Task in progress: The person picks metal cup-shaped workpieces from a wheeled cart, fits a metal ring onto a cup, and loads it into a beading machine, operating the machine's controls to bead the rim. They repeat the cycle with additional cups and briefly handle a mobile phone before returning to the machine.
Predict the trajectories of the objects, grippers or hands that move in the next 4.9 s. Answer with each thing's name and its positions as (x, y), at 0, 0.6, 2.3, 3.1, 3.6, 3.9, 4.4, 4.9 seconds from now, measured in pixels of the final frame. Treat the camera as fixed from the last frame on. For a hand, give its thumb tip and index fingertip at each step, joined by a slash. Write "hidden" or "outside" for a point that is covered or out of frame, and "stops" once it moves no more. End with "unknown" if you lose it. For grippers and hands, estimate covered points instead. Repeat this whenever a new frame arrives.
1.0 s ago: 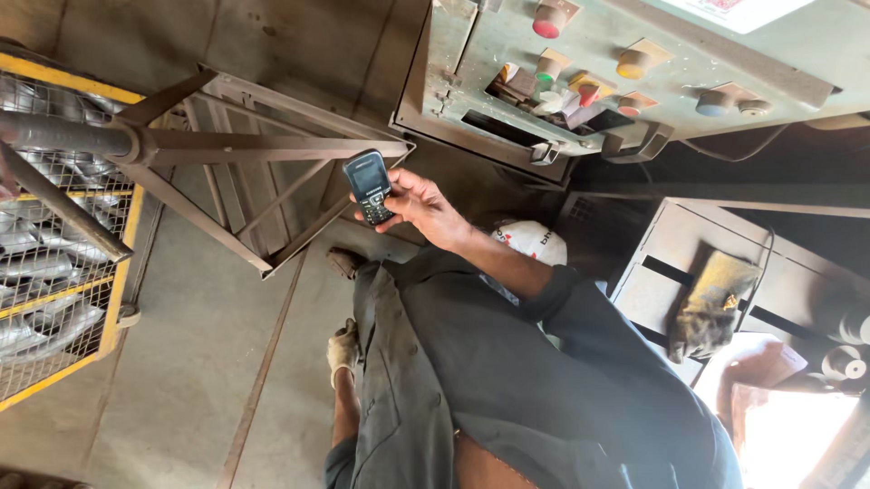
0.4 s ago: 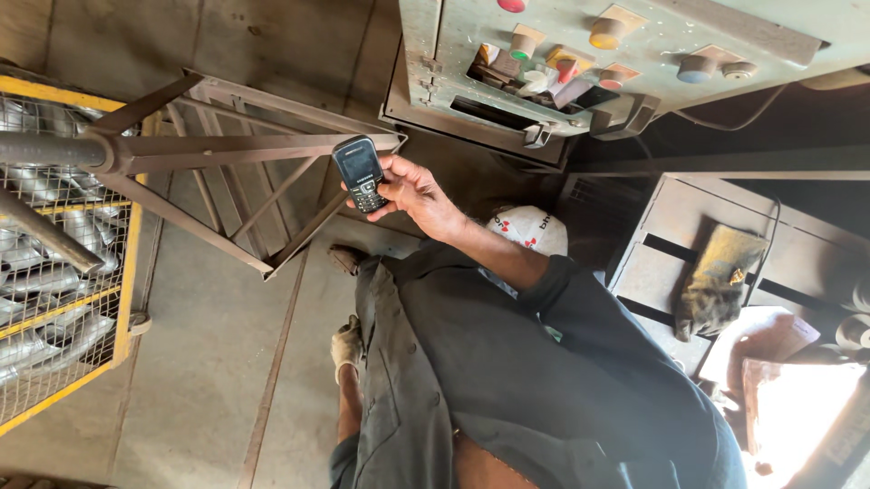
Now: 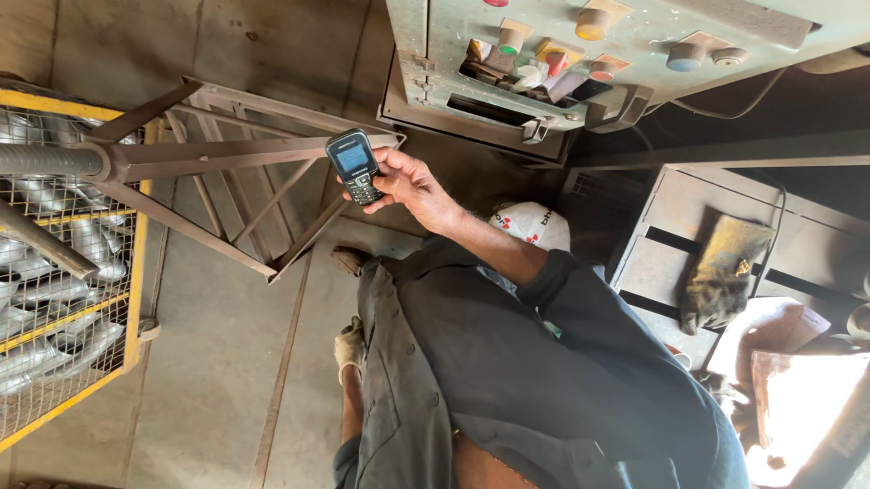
black keypad mobile phone: (356, 167) (356, 165) (512, 71) hidden hidden hidden hidden hidden
off-white work glove: (357, 334) (357, 334) (357, 386) (264, 476) outside outside outside outside
left hand: (361, 300)/(365, 323) (362, 302)/(367, 324) (333, 354)/(351, 365) outside outside outside outside outside
right hand: (378, 176)/(358, 166) (379, 174)/(359, 164) (518, 62)/(542, 29) (235, 452)/(250, 452) outside outside outside outside

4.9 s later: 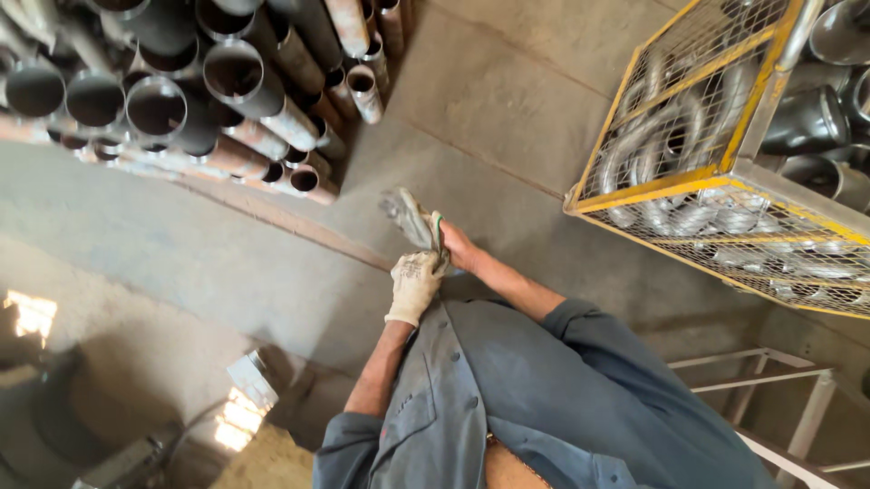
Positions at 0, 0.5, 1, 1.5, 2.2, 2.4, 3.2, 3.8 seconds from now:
off-white work glove: (415, 220) (352, 164) (244, 189) (92, 206) hidden hidden hidden hidden
gray cylindrical metal cup: (37, 92) (37, 92) (37, 92) (37, 92) (46, 100) (36, 106) (81, 451) outside
left hand: (443, 260)/(436, 262) (394, 186)/(388, 195) (305, 193)/(304, 203) (172, 228)/(170, 229) (195, 349)/(220, 342) (182, 331)/(205, 322) (99, 444)/(112, 424) outside
right hand: (427, 203)/(403, 205) (330, 149)/(321, 157) (189, 184)/(196, 207) (26, 197)/(30, 205) (23, 151)/(42, 133) (3, 145)/(21, 131) (13, 469)/(46, 441) outside

